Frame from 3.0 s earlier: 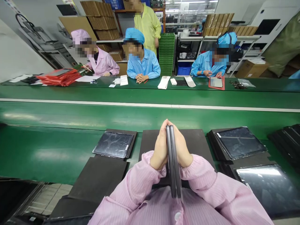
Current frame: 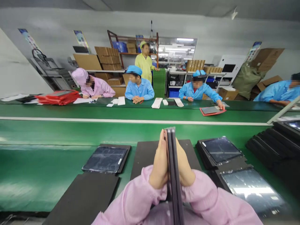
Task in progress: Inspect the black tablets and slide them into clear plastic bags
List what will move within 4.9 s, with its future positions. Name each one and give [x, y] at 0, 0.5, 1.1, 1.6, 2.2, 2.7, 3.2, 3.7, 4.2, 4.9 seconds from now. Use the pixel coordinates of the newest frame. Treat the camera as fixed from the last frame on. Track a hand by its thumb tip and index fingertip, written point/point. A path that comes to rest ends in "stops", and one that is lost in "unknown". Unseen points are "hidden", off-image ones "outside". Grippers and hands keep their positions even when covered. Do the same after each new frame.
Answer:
black tablet: [171, 175] [175, 187] [180, 177] [174, 169] [169, 160] [167, 165] [140, 160] [153, 158] [171, 152] [157, 149]
black tablet: [177, 175] [180, 186] [190, 171] [171, 154] [172, 157] [170, 163] [188, 136] [181, 155] stops
clear plastic film: hidden hidden hidden [170, 154] [129, 175] [170, 163] hidden hidden hidden hidden
clear plastic film: hidden hidden hidden hidden hidden hidden [140, 158] [153, 157] [124, 170] [157, 149]
left hand: [164, 135]/[166, 130] [164, 143]/[171, 145] [167, 160]/[177, 158] [164, 171]/[164, 169] [162, 177]/[165, 173] [154, 169]/[156, 168] [137, 167]/[134, 165] [142, 174]/[141, 169] [158, 176]/[161, 168] [159, 168]/[160, 153]
right hand: [169, 136]/[165, 132] [170, 144]/[163, 147] [191, 144]/[181, 156] [188, 142]/[189, 143] [161, 217]/outside [180, 157]/[179, 157] [190, 149]/[188, 138] [170, 144]/[174, 151] [135, 189]/[132, 204] [162, 144]/[162, 139]

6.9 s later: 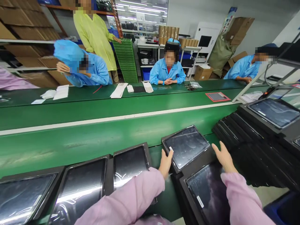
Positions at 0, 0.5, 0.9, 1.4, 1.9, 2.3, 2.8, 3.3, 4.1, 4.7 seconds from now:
clear plastic film: [81, 191] [81, 191] [81, 191] [81, 191] [74, 204] [59, 203] outside [78, 205] [80, 199] [80, 199]
clear plastic film: [131, 172] [131, 172] [131, 172] [131, 172] [131, 172] [131, 172] [131, 172] [131, 172] [134, 178] [119, 172]
right hand: [211, 146]/[215, 146] [203, 145]/[203, 151] unknown

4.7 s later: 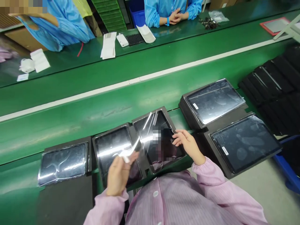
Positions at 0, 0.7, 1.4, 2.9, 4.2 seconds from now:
black tablet: [117, 156] [117, 156] [117, 156] [107, 176] [112, 191]
black tablet: [158, 140] [158, 140] [158, 140] hidden [102, 213]
clear plastic film: [146, 136] [164, 155] [164, 149] hidden hidden
left hand: [125, 157]/[128, 160] [157, 175]/[160, 176] [153, 158]/[145, 146] [83, 172]/[89, 163] outside/[87, 200]
right hand: [178, 131]/[176, 131] [173, 150]/[178, 154] [173, 137]/[175, 131] [104, 175]/[115, 160] [125, 187]/[129, 172]

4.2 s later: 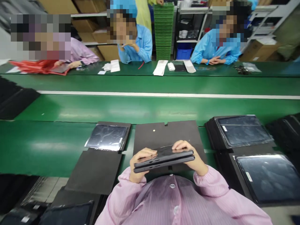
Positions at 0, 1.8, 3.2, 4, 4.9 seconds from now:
black tablet: [164, 159] [172, 140] [166, 159] [166, 161] [170, 165]
black tablet: [165, 165] [177, 136] [169, 158] [169, 160] [180, 157]
left hand: [149, 171]/[150, 156] [163, 128]/[162, 124] [161, 130]/[160, 122] [164, 135]/[162, 122] [168, 137]/[166, 124]
right hand: [175, 159]/[177, 151] [172, 152]/[171, 139] [162, 129]/[161, 122] [164, 136]/[161, 122] [180, 146]/[179, 131]

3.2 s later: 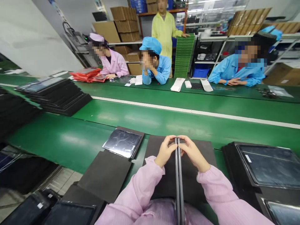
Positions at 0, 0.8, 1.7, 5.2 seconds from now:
black tablet: [178, 180] [178, 180] [183, 187] outside
black tablet: [181, 180] [182, 180] [194, 181] hidden
left hand: [176, 146]/[176, 138] [180, 152]/[178, 138] [184, 156]/[182, 141] outside
right hand: [178, 145]/[176, 138] [179, 153]/[177, 138] [195, 169]/[194, 151] unknown

